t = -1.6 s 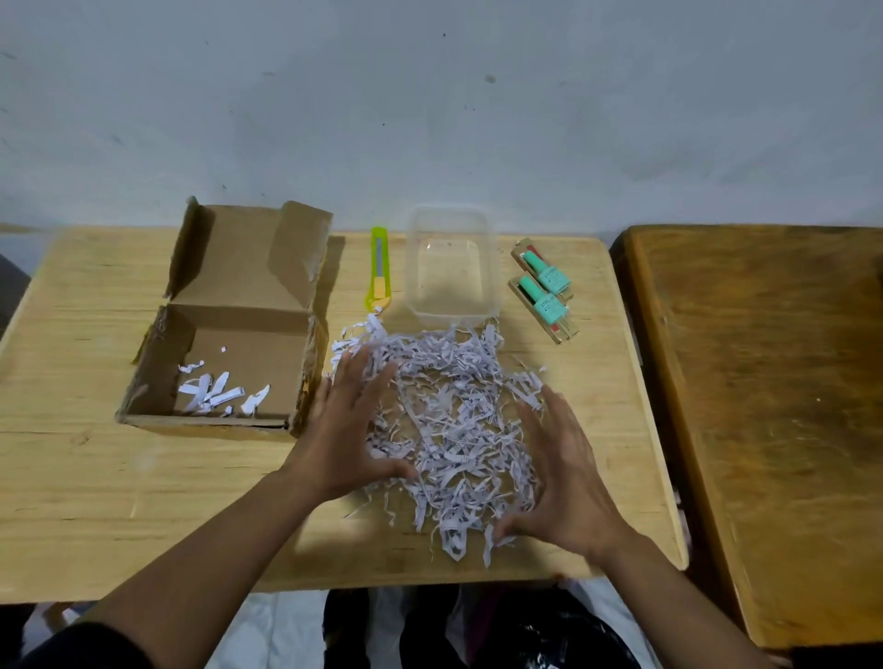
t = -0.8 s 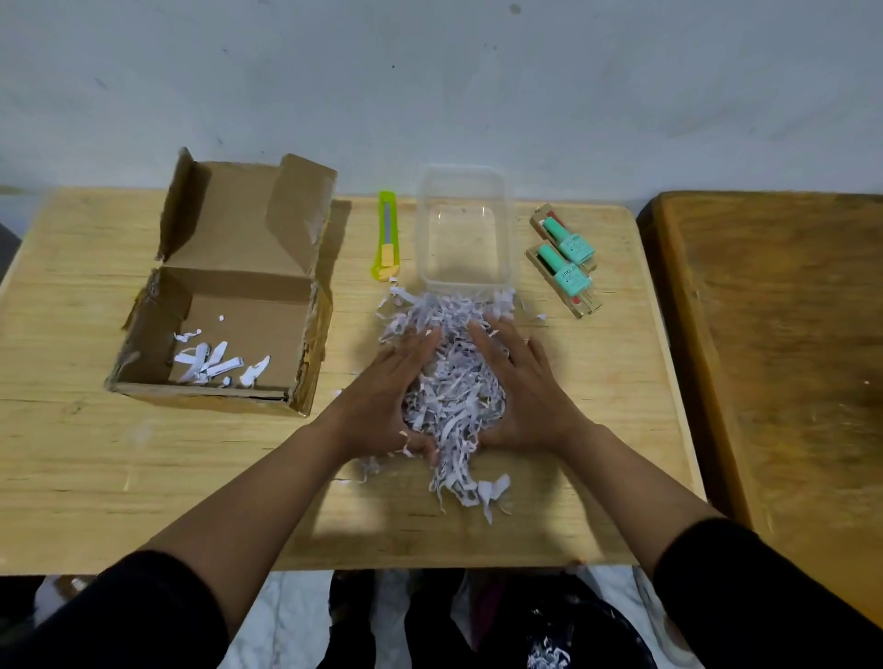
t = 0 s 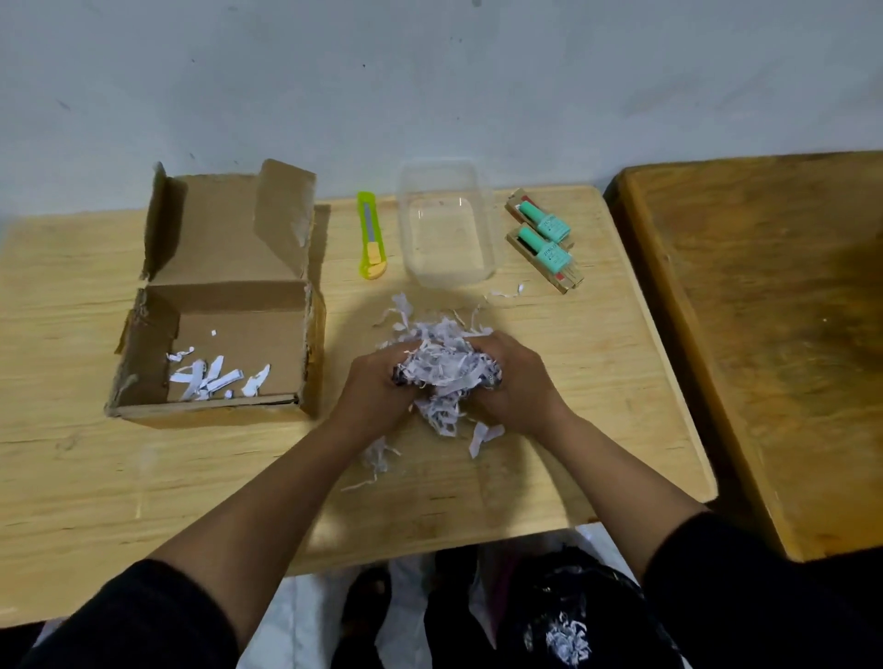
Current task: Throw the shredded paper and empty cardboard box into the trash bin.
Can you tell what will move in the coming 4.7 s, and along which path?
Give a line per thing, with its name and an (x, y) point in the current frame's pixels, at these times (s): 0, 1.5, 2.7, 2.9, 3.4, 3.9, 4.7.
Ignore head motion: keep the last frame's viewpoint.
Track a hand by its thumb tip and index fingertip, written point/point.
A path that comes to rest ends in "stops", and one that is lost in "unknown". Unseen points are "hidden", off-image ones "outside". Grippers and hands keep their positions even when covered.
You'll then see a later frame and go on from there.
pile of white shredded paper: (444, 366) outside (571, 630) stops
small bunch of white paper scraps: hidden hidden (450, 385) (450, 385) (450, 385) (465, 348) (548, 449)
left hand: (426, 381)/(433, 346) outside (546, 499)/(513, 404) (476, 507)/(429, 420) (459, 430)/(392, 314) (483, 416)/(447, 300) (527, 494)/(515, 400)
right hand: (453, 386)/(454, 342) outside (630, 538)/(679, 457) (522, 537)/(593, 441) (484, 411)/(536, 323) (481, 347)/(487, 294) (554, 492)/(585, 393)

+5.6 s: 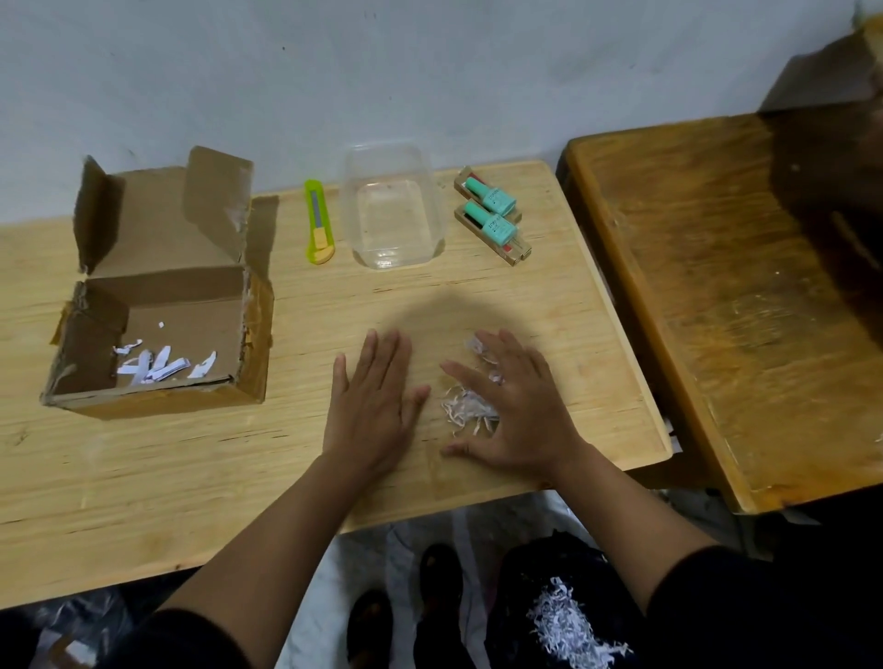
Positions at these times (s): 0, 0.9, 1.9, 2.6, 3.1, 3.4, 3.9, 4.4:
small bunch of white paper scraps: (473, 400) (508, 410) outside hidden hidden hidden hidden hidden
brown cardboard box: (166, 301) (166, 301) (166, 301) (166, 301) (166, 301) (165, 306) (124, 287) (297, 175)
left hand: (421, 384)/(402, 332) (433, 393)/(414, 339) (500, 431)/(482, 374) (374, 299)/(347, 263) (55, 312)/outside (110, 393)/(26, 332) (81, 384)/(29, 310) (218, 347)/(182, 183)
right hand: (440, 443)/(446, 357) (491, 389)/(495, 393) outside/(702, 654) (491, 323)/(548, 254) (188, 319)/(252, 252) (169, 383)/(250, 300) (125, 389)/(171, 314) (274, 394)/(395, 282)

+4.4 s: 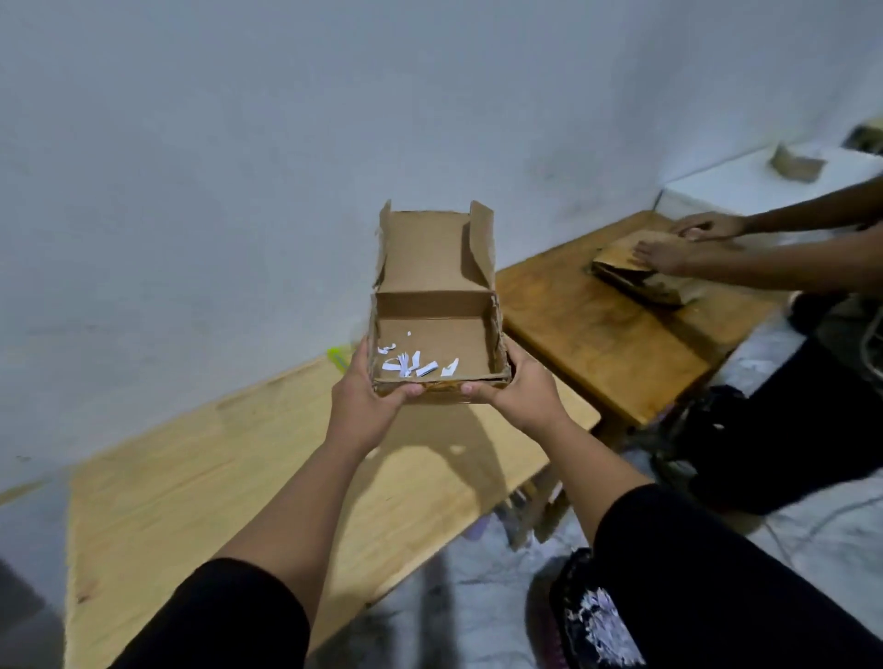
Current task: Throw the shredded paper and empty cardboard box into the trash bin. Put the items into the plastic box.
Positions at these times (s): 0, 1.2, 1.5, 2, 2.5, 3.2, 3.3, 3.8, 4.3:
brown cardboard box: (436, 317) (672, 612) (665, 626) (665, 626) hidden hidden hidden hidden hidden
left hand: (424, 388)/(380, 336) (657, 612)/(631, 552) (661, 563)/(643, 537) (691, 346)/(653, 321) (490, 241)/(451, 223) (410, 324)/(374, 310) (416, 345)/(374, 331) (422, 359)/(367, 343) (420, 356)/(365, 340)
right hand: (459, 391)/(480, 341) (685, 652)/(729, 632) (709, 609)/(725, 599) (738, 367)/(757, 342) (568, 254)/(582, 222) (454, 325)/(454, 296) (453, 332)/(454, 299) (448, 349)/(458, 309) (440, 343)/(447, 309)

